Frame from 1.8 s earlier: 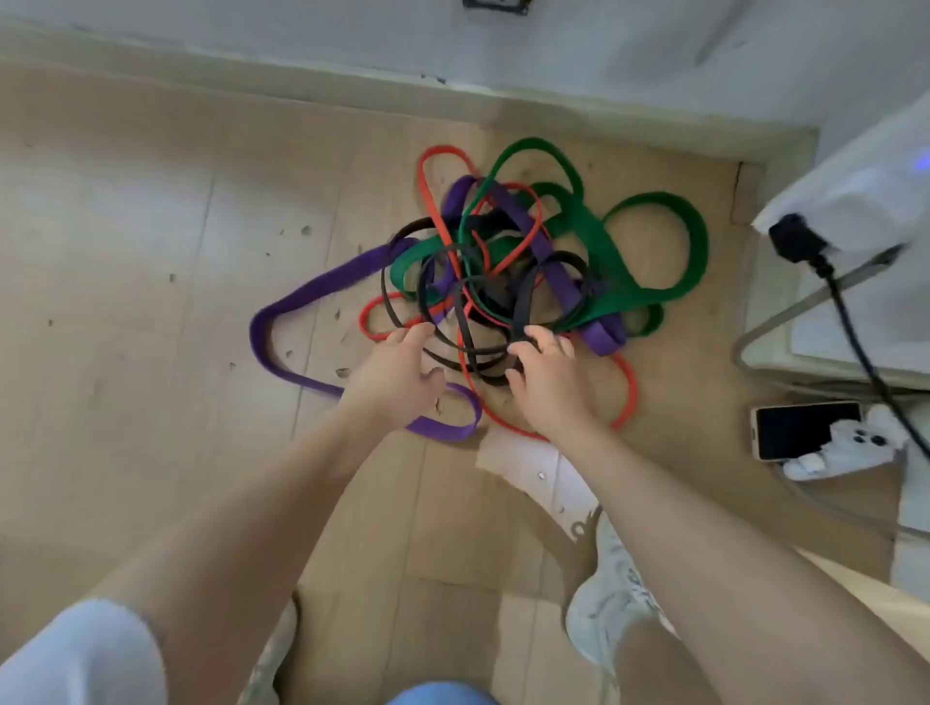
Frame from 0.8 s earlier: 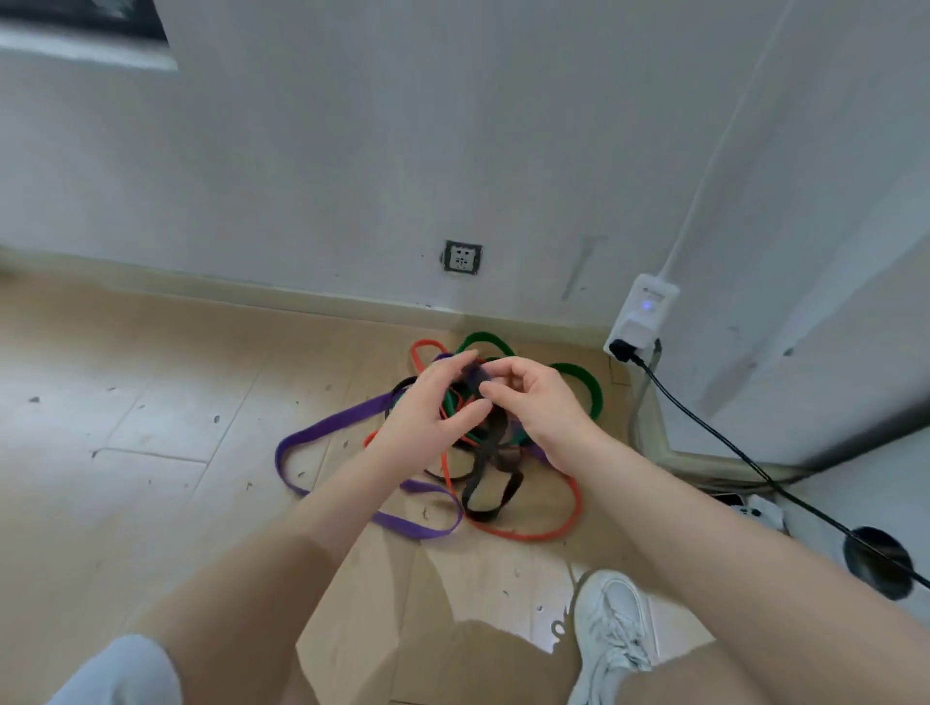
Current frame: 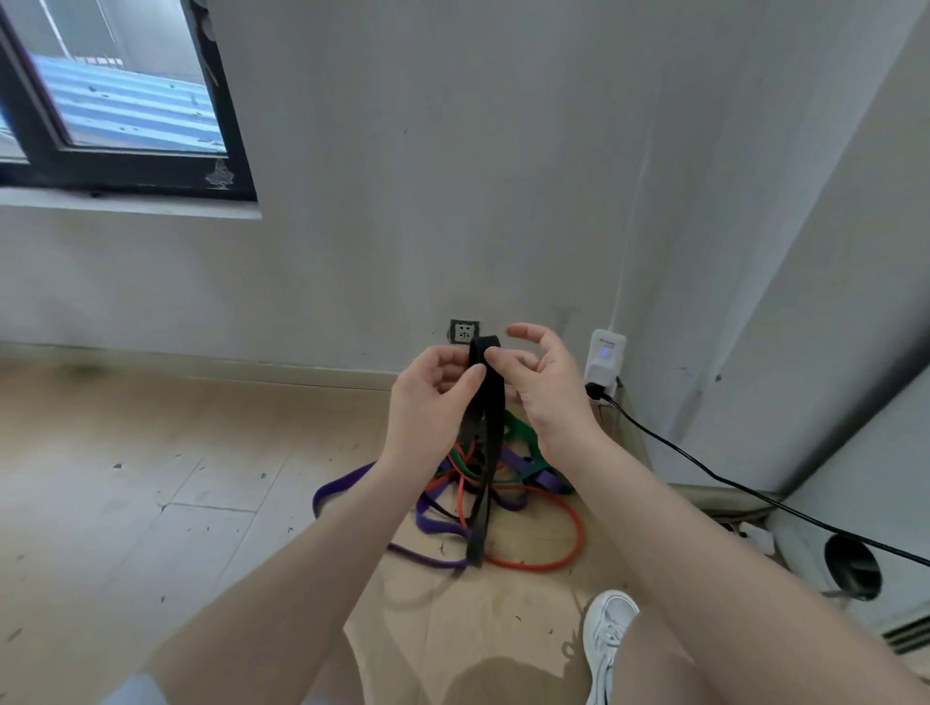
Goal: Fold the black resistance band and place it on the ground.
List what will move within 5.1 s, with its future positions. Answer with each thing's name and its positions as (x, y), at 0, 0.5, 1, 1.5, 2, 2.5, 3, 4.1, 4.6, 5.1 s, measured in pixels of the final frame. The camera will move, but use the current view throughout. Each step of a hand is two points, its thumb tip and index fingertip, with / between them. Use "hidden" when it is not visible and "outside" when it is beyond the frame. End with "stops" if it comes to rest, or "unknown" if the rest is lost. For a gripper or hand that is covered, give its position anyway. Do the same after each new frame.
black resistance band: (485, 422) (465, 418) (443, 386) (466, 379) (441, 358) (429, 412) (439, 448) (446, 451) (435, 462) (442, 385)
left hand: (482, 364)/(480, 353) (479, 365)/(481, 344) (450, 299)/(445, 288) (448, 343)/(455, 351) (436, 329)/(437, 303) (396, 302)/(400, 302) (390, 375)/(427, 394) (432, 368)/(447, 381) (442, 423)/(429, 389) (419, 400)/(420, 379)
right hand: (488, 347)/(505, 327) (486, 351)/(481, 329) (434, 406)/(422, 387) (483, 285)/(471, 281) (488, 199)/(454, 234) (430, 431)/(410, 423) (423, 353)/(422, 365) (442, 385)/(419, 363) (446, 382)/(440, 362) (461, 375)/(447, 371)

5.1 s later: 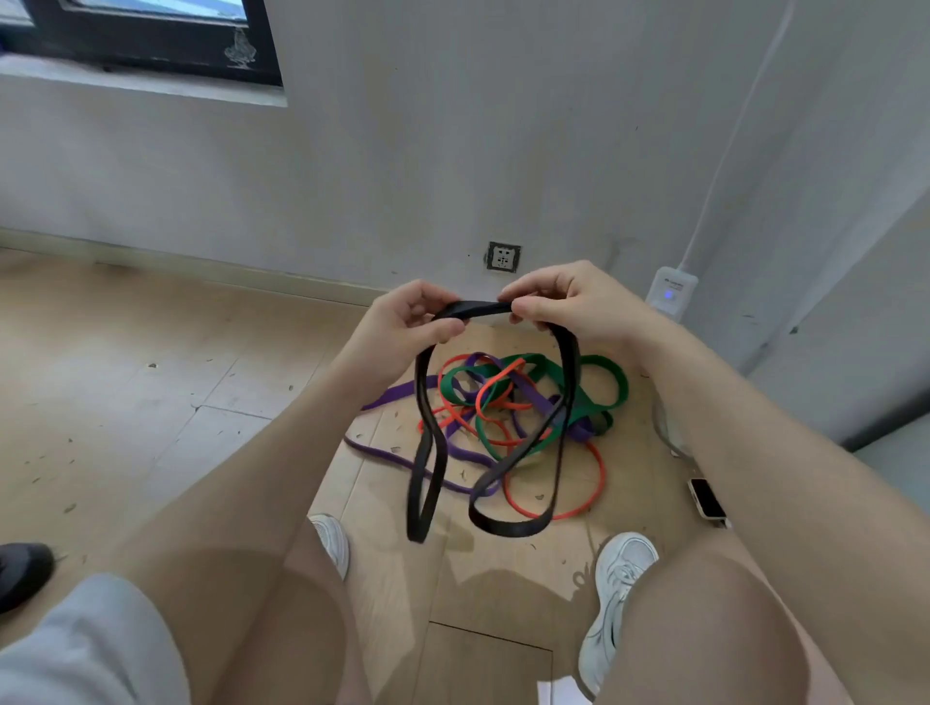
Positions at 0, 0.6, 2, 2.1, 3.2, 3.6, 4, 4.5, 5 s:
black resistance band: (487, 311) (466, 388) (481, 411) (482, 416) (476, 385) (500, 400) (484, 400) (473, 384) (488, 382)
left hand: (460, 326)/(463, 302) (489, 330)/(485, 302) (486, 345)/(474, 328) (490, 347)/(477, 331) (483, 235)/(461, 221) (474, 312)/(461, 310) (493, 350)/(503, 324) (475, 341)/(493, 306) (477, 342)/(487, 306)
right hand: (511, 301)/(495, 295) (491, 309)/(488, 286) (496, 338)/(487, 316) (498, 341)/(489, 321) (470, 351)/(465, 315) (499, 339)/(517, 326) (478, 351)/(491, 336) (495, 346)/(486, 321) (486, 356)/(490, 330)

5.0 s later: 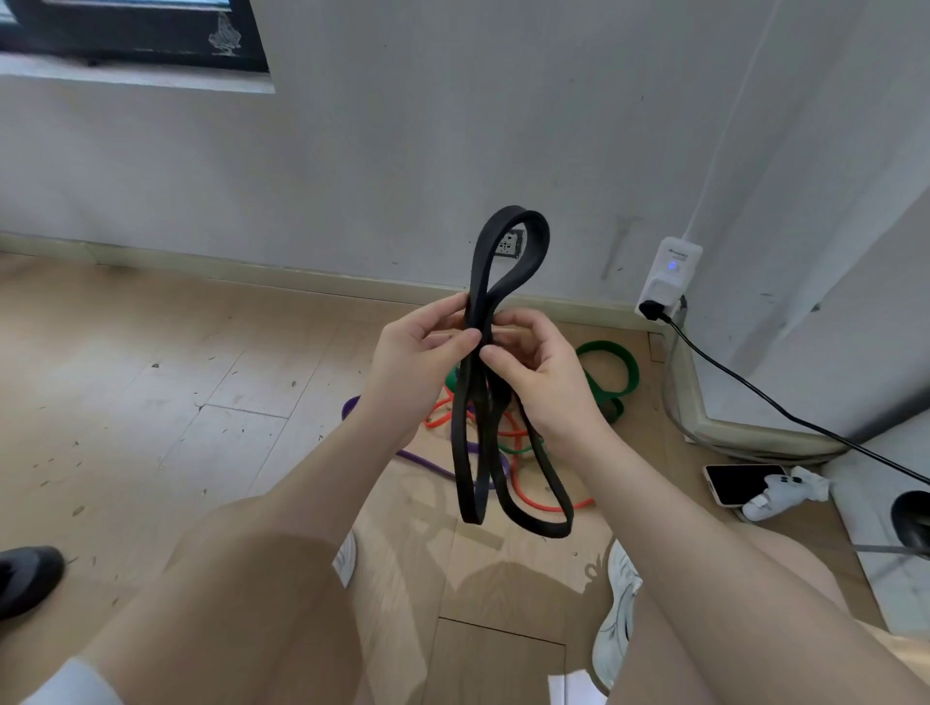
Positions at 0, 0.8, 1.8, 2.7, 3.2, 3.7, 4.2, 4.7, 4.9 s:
black resistance band: (485, 375) (479, 393) (467, 337) (456, 339) (449, 301) (412, 330) (431, 333) stops
left hand: (472, 333)/(482, 293) (488, 346)/(490, 316) (488, 206)/(471, 188) (424, 231)/(399, 241) (404, 290)/(406, 302) (375, 331)/(375, 340) (371, 338)/(329, 351) (445, 349)/(432, 328) (435, 344)/(432, 329)
right hand: (483, 346)/(486, 318) (472, 353)/(478, 338) (473, 343)/(482, 330) (465, 382)/(474, 324) (492, 309)/(460, 293) (433, 333)/(418, 321) (456, 339)/(460, 325) (502, 308)/(499, 307) (510, 337)/(511, 333)

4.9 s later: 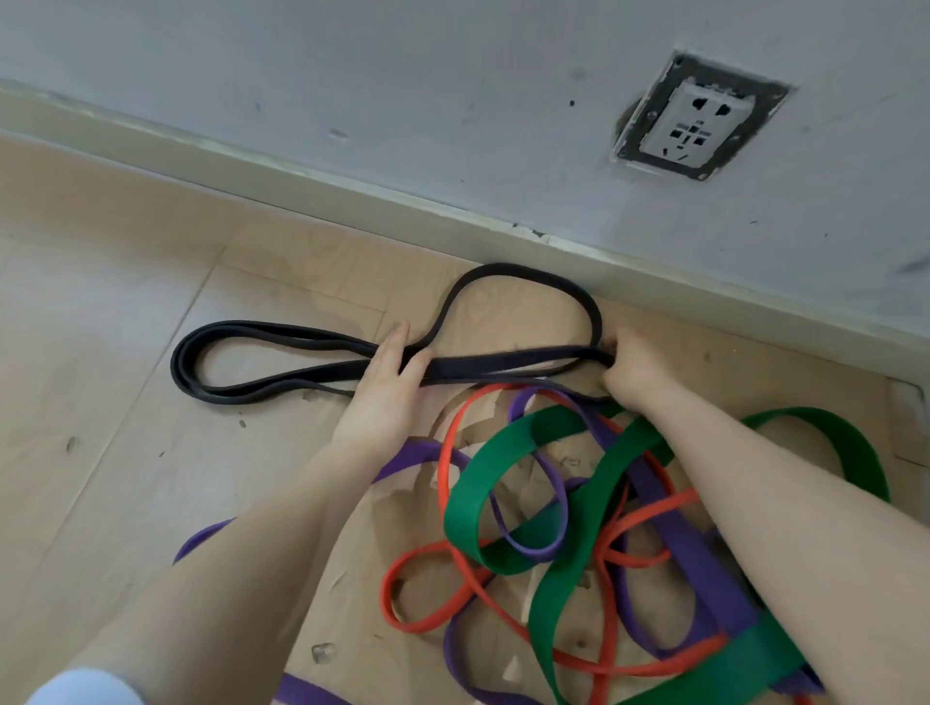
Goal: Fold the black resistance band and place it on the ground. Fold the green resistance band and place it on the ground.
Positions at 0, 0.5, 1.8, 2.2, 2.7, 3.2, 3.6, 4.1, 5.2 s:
black resistance band: (429, 363) (425, 364) (443, 359) (538, 342) (533, 343) (520, 335) hidden hidden hidden
green resistance band: (603, 487) (603, 487) (603, 487) (603, 487) (603, 487) (603, 487) (616, 527) hidden hidden
purple resistance band: (541, 509) (541, 509) (541, 509) (541, 509) (541, 509) (541, 509) (541, 509) outside hidden
orange-red resistance band: (516, 603) (516, 603) (516, 603) (516, 603) (516, 603) (516, 603) (516, 603) outside hidden
left hand: (427, 371)/(425, 325) (422, 381)/(438, 370) (409, 376)/(425, 338) (503, 333)/(509, 315) (490, 340)/(496, 308) (416, 314)/(435, 283) (515, 512)/(474, 469) unknown
right hand: (604, 366)/(603, 350) (581, 312)/(579, 315) (608, 343)/(601, 340) (710, 367)/(713, 365) (565, 389)/(574, 371) (543, 400)/(578, 370) (592, 522)/(587, 469) outside unknown

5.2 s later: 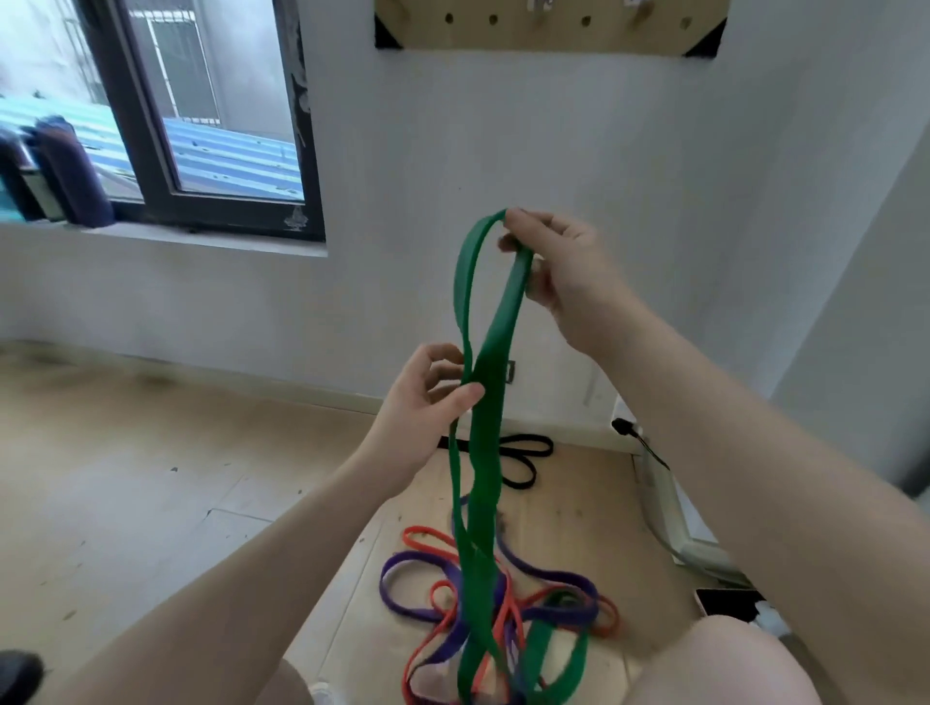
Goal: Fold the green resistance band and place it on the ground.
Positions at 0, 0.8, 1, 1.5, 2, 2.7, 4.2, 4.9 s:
green resistance band: (485, 436) (444, 492) (443, 502) (414, 461) (449, 479) (440, 471) (422, 381) (462, 479)
left hand: (476, 389)/(473, 361) (461, 437)/(441, 425) (435, 430)/(427, 422) (414, 340)/(419, 342) (415, 400)/(442, 423) (408, 389)/(415, 385) (405, 295)/(429, 315) (456, 423)/(463, 390)
right hand: (503, 218)/(502, 228) (452, 338)/(459, 330) (463, 363)/(478, 346) (421, 457)/(417, 436) (446, 368)/(459, 362) (450, 425)/(440, 418) (434, 271)/(425, 284) (486, 401)/(490, 413)

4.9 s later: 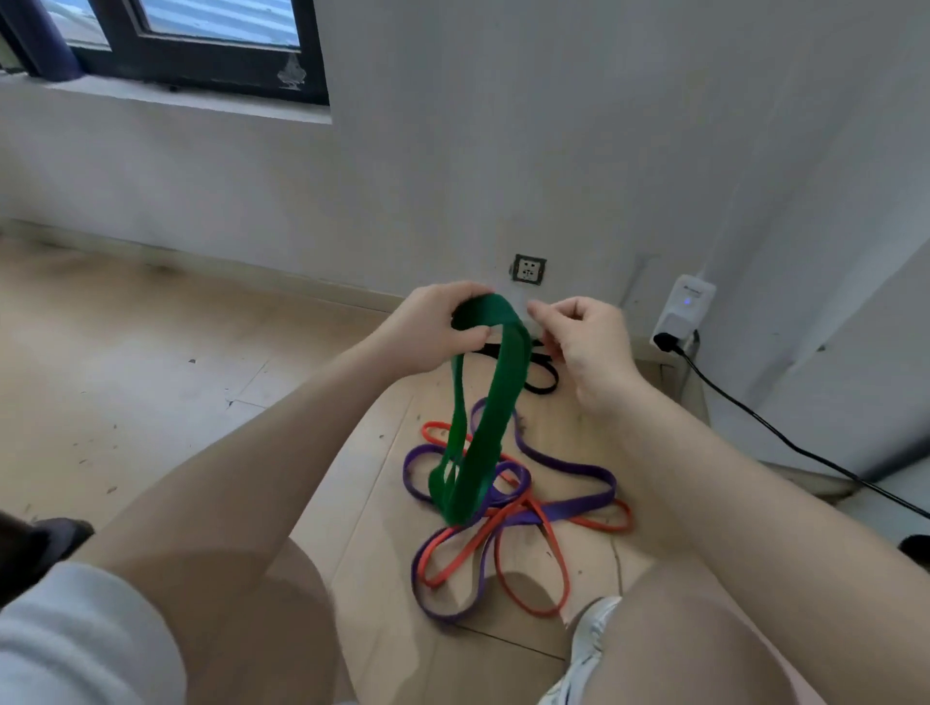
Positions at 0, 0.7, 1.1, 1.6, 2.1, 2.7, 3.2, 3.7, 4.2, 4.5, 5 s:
green resistance band: (494, 392) (490, 311) (498, 335) (495, 369) (476, 387) (488, 396) (519, 381) (564, 365) (513, 383) (495, 379) (498, 381)
left hand: (489, 328)/(498, 289) (465, 359)/(466, 322) (475, 282)/(488, 241) (501, 278)/(489, 236) (500, 308)/(479, 272) (508, 322)/(501, 300) (559, 272)/(533, 251) (482, 287)/(459, 287) (446, 364)/(437, 375) (426, 361)/(408, 375) (479, 378)/(482, 363)
right hand: (527, 303)/(530, 317) (507, 312)/(522, 290) (505, 302)/(531, 271) (515, 271)/(521, 253) (513, 331)/(492, 271) (510, 334)/(506, 281) (473, 394)/(502, 355) (586, 385)/(575, 368) (540, 388)/(521, 374) (500, 379)/(490, 368) (492, 390)/(500, 369)

